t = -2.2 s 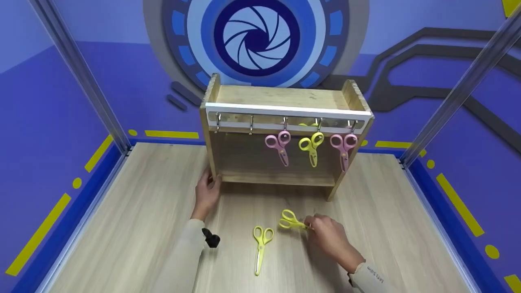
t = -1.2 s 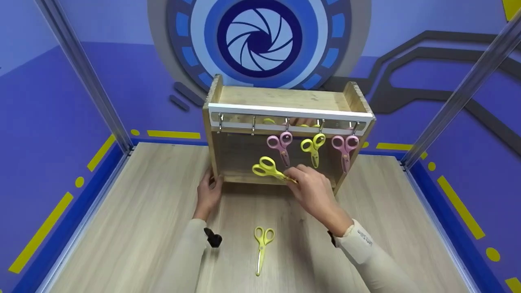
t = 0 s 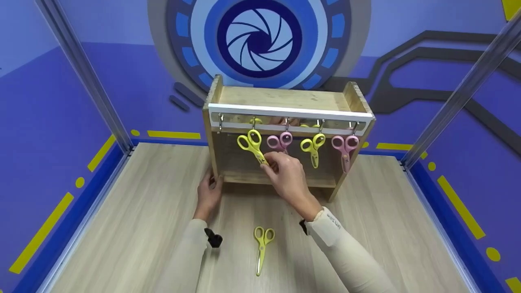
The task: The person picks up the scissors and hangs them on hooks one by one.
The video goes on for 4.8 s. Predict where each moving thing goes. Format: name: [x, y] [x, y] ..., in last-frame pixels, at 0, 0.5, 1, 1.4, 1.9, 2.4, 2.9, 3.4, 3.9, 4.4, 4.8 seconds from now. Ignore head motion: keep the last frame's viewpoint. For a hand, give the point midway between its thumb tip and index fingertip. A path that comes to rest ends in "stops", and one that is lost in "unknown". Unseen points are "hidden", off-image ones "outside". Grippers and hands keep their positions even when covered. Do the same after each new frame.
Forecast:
right hand: [265, 166] [262, 166] [259, 166] [258, 165] [259, 165] [259, 165] [267, 184] [259, 221] [257, 243] [257, 250] [258, 253]

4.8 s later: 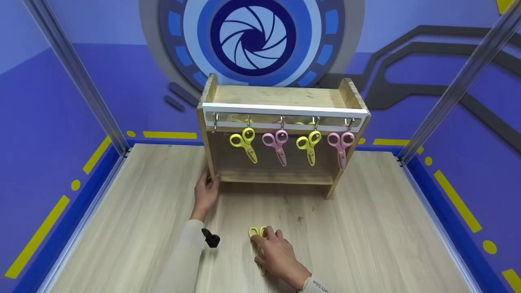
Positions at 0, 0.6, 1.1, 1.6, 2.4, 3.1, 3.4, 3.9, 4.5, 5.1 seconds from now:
yellow scissors: [260, 247] [257, 250] [258, 246] [259, 245] [257, 213] [235, 171] [226, 156] [223, 148] [221, 146] [219, 146]
right hand: [256, 252] [273, 249] [275, 248] [275, 247] [275, 214] [253, 178] [243, 167] [237, 161] [234, 166] [230, 166]

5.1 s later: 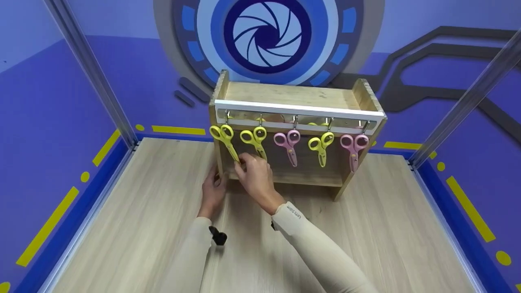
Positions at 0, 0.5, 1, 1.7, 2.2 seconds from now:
right hand: [240, 165] [238, 164] [238, 164] [246, 172] [259, 189]

